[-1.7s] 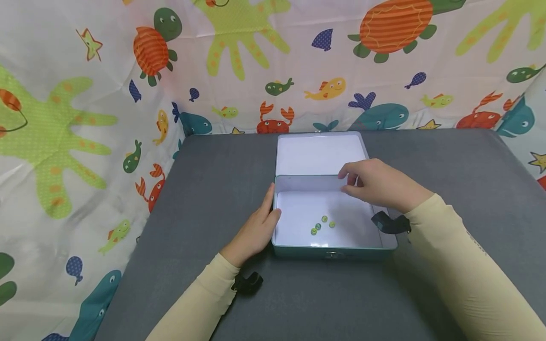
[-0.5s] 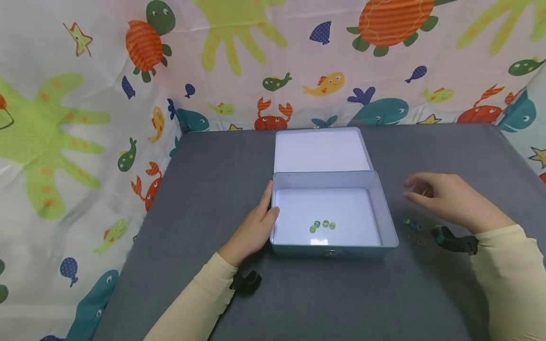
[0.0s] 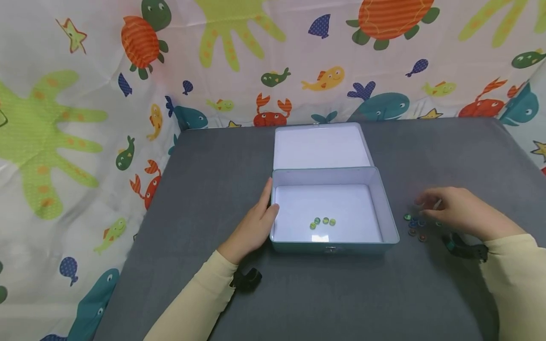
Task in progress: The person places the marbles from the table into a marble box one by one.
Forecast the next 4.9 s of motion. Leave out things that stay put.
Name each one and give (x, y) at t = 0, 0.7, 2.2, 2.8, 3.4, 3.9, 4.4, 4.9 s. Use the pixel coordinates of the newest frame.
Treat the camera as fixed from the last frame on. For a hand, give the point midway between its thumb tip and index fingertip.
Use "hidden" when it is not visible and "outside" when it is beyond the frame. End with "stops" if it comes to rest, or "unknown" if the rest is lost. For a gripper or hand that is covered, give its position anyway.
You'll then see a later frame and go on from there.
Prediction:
green glass marble: (437, 224) (435, 221) (408, 195) (390, 178) (364, 168) (343, 170) (323, 179) (316, 190)
right hand: (419, 209) (433, 220) (406, 197) (389, 181) (364, 171) (344, 173) (325, 182) (318, 191)

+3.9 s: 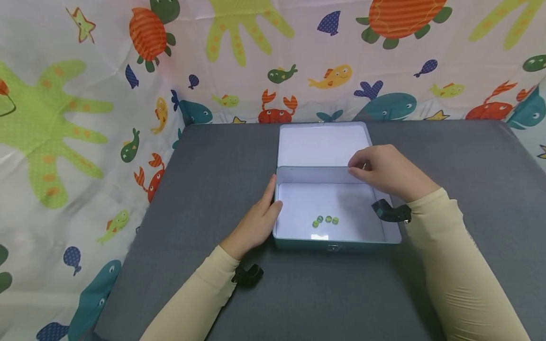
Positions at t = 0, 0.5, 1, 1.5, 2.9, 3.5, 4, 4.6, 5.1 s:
green glass marble: (350, 169) (329, 178) (321, 188) (322, 195) (320, 214) stops
right hand: (349, 172) (330, 181) (322, 190) (324, 195) (331, 186) (356, 187) (378, 195) (397, 202) (406, 213)

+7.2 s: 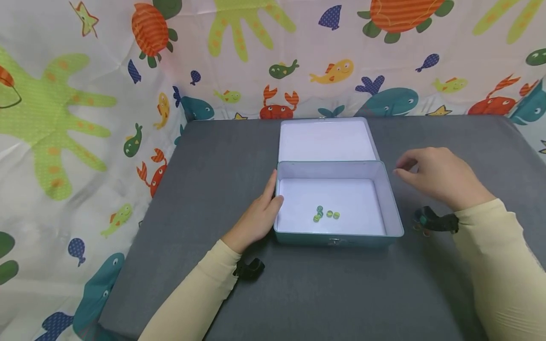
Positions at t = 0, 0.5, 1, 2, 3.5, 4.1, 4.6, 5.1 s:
green glass marble: (396, 170) (372, 166) (345, 170) (321, 191) (324, 199) stops
right hand: (397, 173) (373, 170) (346, 173) (322, 191) (321, 188) (342, 185) (366, 189) (392, 179)

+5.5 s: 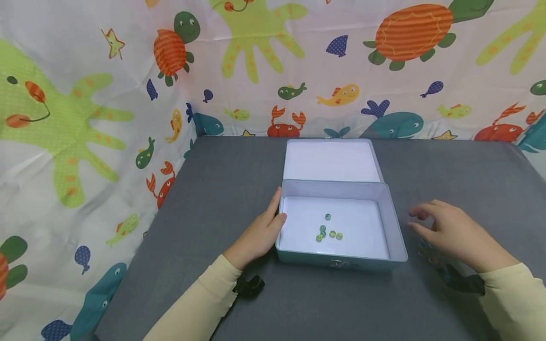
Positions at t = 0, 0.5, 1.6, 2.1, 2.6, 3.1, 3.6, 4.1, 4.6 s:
blue glass marble: hidden hidden hidden (420, 233) (416, 213) (404, 197) (373, 183) (352, 191) (338, 205)
right hand: (407, 223) (422, 236) (417, 240) (417, 234) (413, 216) (403, 201) (373, 187) (352, 194) (339, 205)

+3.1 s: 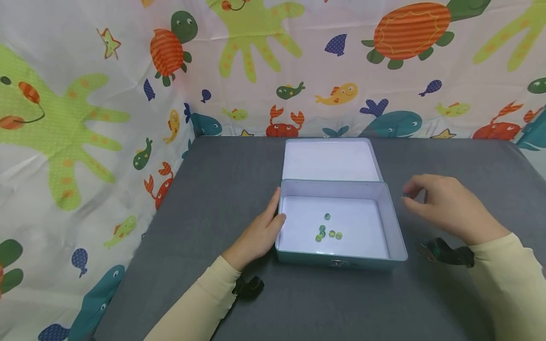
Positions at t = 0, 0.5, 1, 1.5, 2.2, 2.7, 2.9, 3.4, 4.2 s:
blue glass marble: (404, 197) (373, 183) (351, 191) (337, 205) (335, 208) (337, 210) stops
right hand: (402, 200) (372, 187) (351, 194) (338, 205) (339, 209) (338, 209) (339, 210) (346, 202) (389, 195)

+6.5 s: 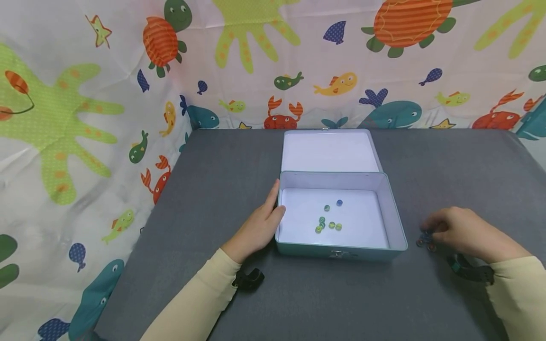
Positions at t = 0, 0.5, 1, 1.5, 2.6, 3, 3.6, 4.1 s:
blue glass marble: (427, 234) (425, 222) (417, 207) (400, 191) (324, 177) (310, 194) (303, 207) (305, 207)
right hand: (430, 232) (425, 224) (415, 208) (398, 193) (325, 180) (310, 196) (305, 208) (307, 210)

